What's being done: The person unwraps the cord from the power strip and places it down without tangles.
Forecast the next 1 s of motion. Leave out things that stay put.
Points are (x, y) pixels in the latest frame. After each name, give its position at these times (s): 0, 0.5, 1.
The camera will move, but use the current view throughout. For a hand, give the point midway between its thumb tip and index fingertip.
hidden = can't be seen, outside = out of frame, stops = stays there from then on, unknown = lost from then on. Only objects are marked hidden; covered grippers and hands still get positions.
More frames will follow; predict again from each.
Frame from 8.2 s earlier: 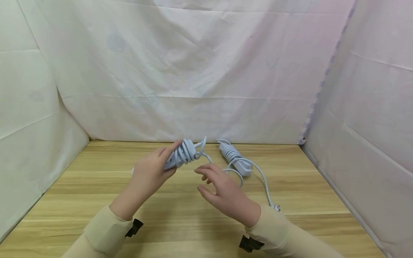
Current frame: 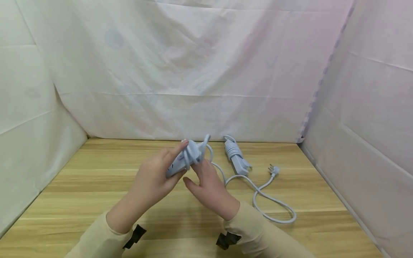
white power strip with cord: (173, 166) (166, 165) (164, 170)
left hand: (185, 158) (175, 158) (173, 162)
right hand: (183, 166) (188, 179) (195, 174)

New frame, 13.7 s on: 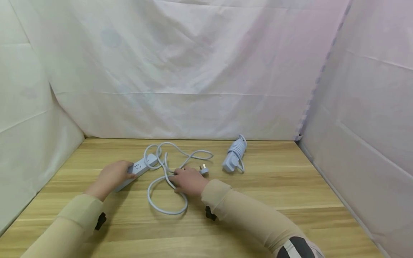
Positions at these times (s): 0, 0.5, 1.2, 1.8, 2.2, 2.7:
white power strip with cord: (136, 171) (140, 167) (141, 160) (141, 153) (143, 150) (142, 148)
left hand: (133, 175) (139, 173) (135, 171) (135, 160) (135, 155) (135, 154)
right hand: (170, 187) (162, 181) (154, 177) (149, 172) stops

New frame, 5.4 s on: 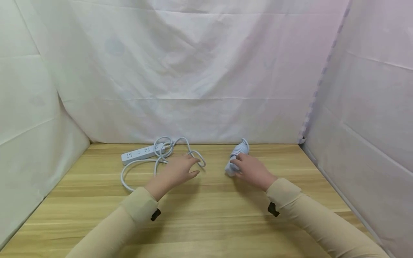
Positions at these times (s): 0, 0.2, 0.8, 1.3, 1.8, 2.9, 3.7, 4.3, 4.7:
white power strip with wrapped cord: (237, 157) (237, 157) (237, 157) (236, 160) (230, 163) (216, 162) (208, 160) (205, 163) (205, 162)
left hand: (200, 168) (205, 170) (215, 171) (217, 171) (218, 171) (218, 162) (205, 163) stops
right hand: (234, 169) (236, 168) (236, 167) (232, 167) (226, 170) (213, 172) (204, 167) (203, 170) (202, 172)

